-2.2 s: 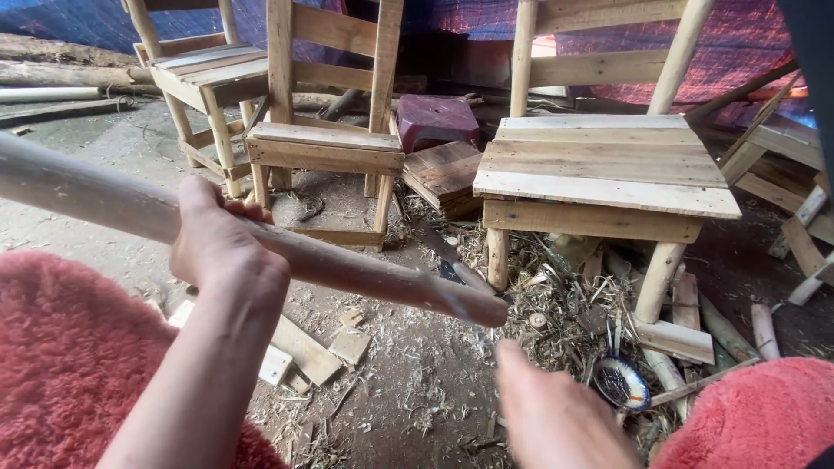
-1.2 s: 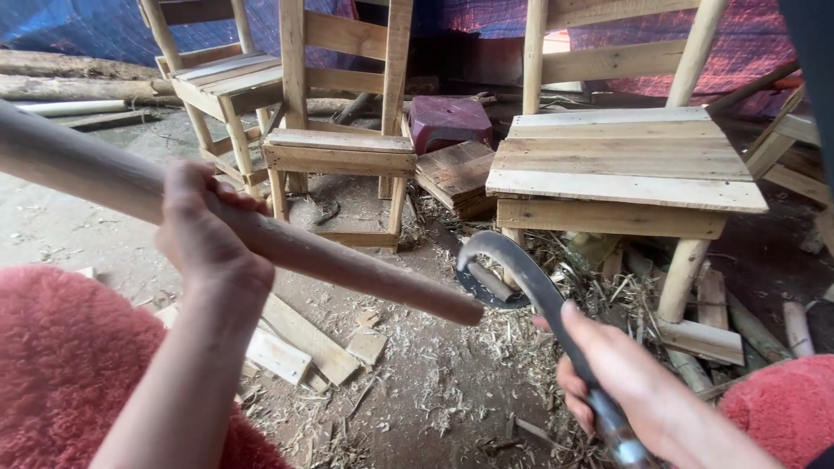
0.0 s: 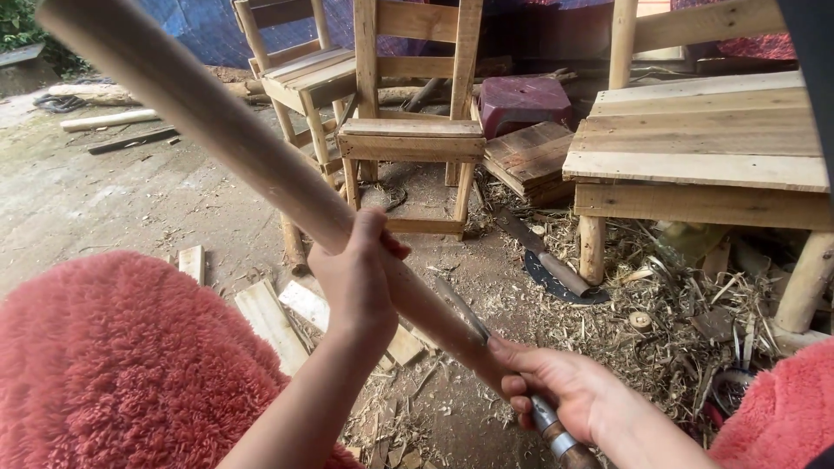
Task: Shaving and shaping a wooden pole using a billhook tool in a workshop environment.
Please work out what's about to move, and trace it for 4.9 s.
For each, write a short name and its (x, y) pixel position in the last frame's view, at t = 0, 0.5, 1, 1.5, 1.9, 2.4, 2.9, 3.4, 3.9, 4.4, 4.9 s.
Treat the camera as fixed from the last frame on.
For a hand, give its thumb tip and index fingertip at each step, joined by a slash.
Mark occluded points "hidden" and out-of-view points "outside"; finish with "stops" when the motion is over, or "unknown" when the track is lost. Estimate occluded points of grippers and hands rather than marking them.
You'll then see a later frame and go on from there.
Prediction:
peeled wooden pole: (332, 224) (382, 218) (290, 214) (342, 222) (349, 228) (288, 201) (510, 246) (523, 251) (366, 223) (291, 182) (373, 192)
billhook with wooden handle: (506, 365) (514, 385) (571, 371) (565, 373) (562, 373) (580, 390) (583, 413) (583, 413) (583, 413) (580, 404) (546, 346)
left hand: (386, 215)/(370, 219) (448, 228)/(437, 240) (330, 182)/(313, 192) (374, 222)/(350, 219) (383, 230)/(352, 213) (268, 175)/(260, 180) (405, 233)/(418, 247) (491, 286)/(477, 243) (392, 188)/(384, 200) (277, 114)/(276, 128) (399, 184)/(387, 168)
right hand: (497, 346)/(483, 350) (494, 366)/(487, 355) (551, 356)/(547, 376) (555, 381)/(537, 378) (548, 376)/(538, 386) (547, 370)/(555, 347) (643, 263)/(639, 237) (517, 283)/(527, 238) (517, 414)/(552, 324) (557, 418)/(555, 419) (529, 345)/(510, 342)

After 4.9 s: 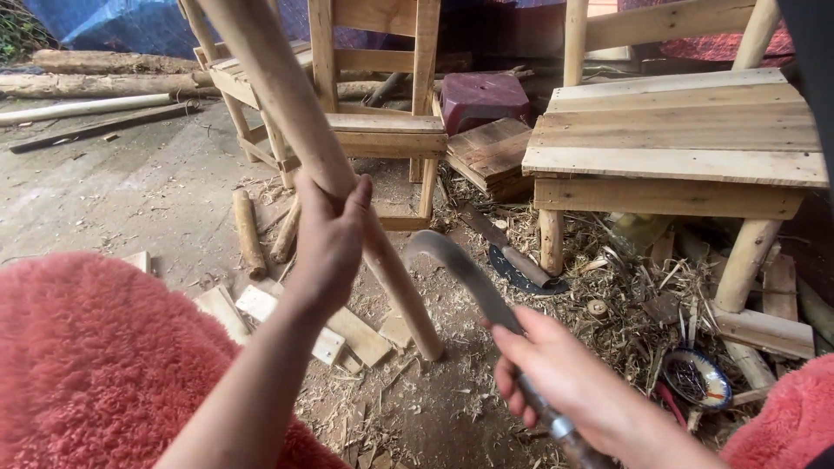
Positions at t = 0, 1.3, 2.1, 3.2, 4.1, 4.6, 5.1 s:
peeled wooden pole: (339, 189) (293, 205) (258, 207) (244, 204) (247, 206) (264, 206) (300, 228)
billhook with wooden handle: (511, 336) (481, 367) (522, 355) (502, 359) (561, 359) (520, 355) (500, 299)
left hand: (365, 180)/(353, 164) (294, 155)/(295, 165) (183, 135)/(204, 158) (150, 134)/(186, 156) (136, 137)/(165, 139) (195, 134)/(222, 142) (188, 182)/(229, 186)
right hand: (499, 337)/(481, 336) (491, 407)/(496, 385) (528, 395)/(519, 359) (522, 397)/(523, 377) (562, 397)/(552, 364) (526, 379)/(520, 338) (501, 270)/(526, 225)

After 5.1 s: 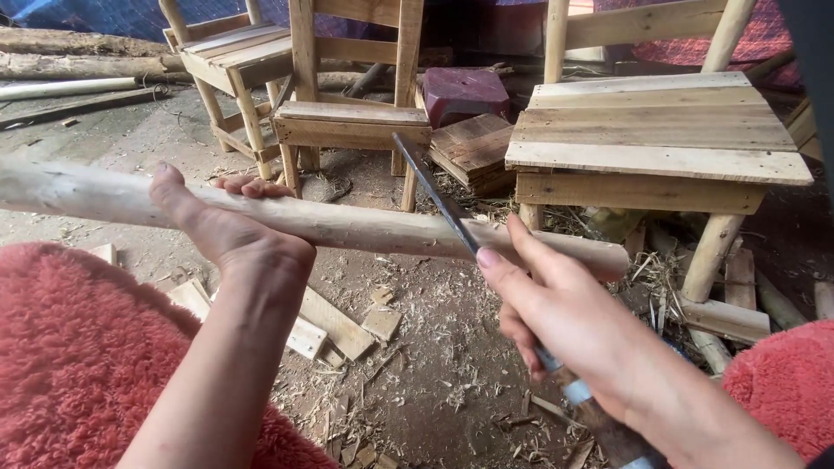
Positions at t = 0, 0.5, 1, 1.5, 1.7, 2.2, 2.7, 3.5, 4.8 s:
peeled wooden pole: (280, 219) (270, 210) (267, 211) (270, 213) (277, 214) (267, 203) (259, 203) (279, 208) (298, 238)
billhook with wooden handle: (502, 287) (549, 287) (540, 299) (553, 285) (545, 286) (540, 314) (587, 309) (500, 293) (503, 297)
left hand: (157, 167)/(202, 173) (126, 141)/(182, 164) (124, 145)/(181, 167) (116, 145)/(176, 165) (125, 149)/(183, 168) (120, 129)/(184, 149) (103, 124)/(170, 139) (144, 145)/(206, 160) (239, 181)/(276, 209)
right hand: (490, 262)/(512, 218) (534, 268)/(518, 232) (529, 270)/(519, 240) (549, 267)/(523, 239) (539, 263)/(511, 234) (524, 295)/(506, 263) (567, 290)/(564, 258) (484, 272)/(478, 225) (483, 270)/(486, 231)

